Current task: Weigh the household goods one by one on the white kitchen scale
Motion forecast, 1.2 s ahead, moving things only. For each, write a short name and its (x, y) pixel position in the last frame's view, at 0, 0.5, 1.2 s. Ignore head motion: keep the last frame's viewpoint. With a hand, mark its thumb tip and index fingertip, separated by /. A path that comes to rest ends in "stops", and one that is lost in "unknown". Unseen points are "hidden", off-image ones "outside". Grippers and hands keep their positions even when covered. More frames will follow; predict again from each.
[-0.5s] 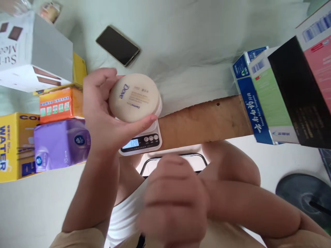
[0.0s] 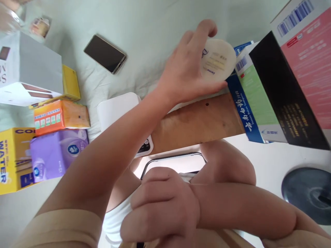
cream Dove container: (217, 62) (216, 72) hidden
left hand: (217, 87)/(214, 45) (218, 57)/(199, 28) outside

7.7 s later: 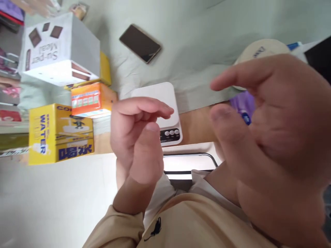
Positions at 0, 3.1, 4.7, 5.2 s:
orange soap pack: (92, 100) (135, 107) (148, 100) (146, 100)
left hand: (139, 111)/(150, 114) (94, 95)/(130, 111) (106, 114)/(111, 120) (146, 128)/(127, 98)

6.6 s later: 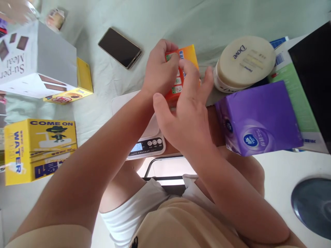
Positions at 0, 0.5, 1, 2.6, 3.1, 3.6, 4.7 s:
orange soap pack: (184, 69) (192, 73) (203, 78) stops
yellow WATER box: (39, 150) (39, 150) (39, 150) outside (81, 111) (100, 113) (100, 113)
right hand: (160, 100)/(179, 66) (128, 111)/(120, 56) (115, 115)/(119, 73) (25, 225)/(48, 165) (86, 171)/(104, 130) (158, 150)/(148, 126) (163, 116)/(155, 130)

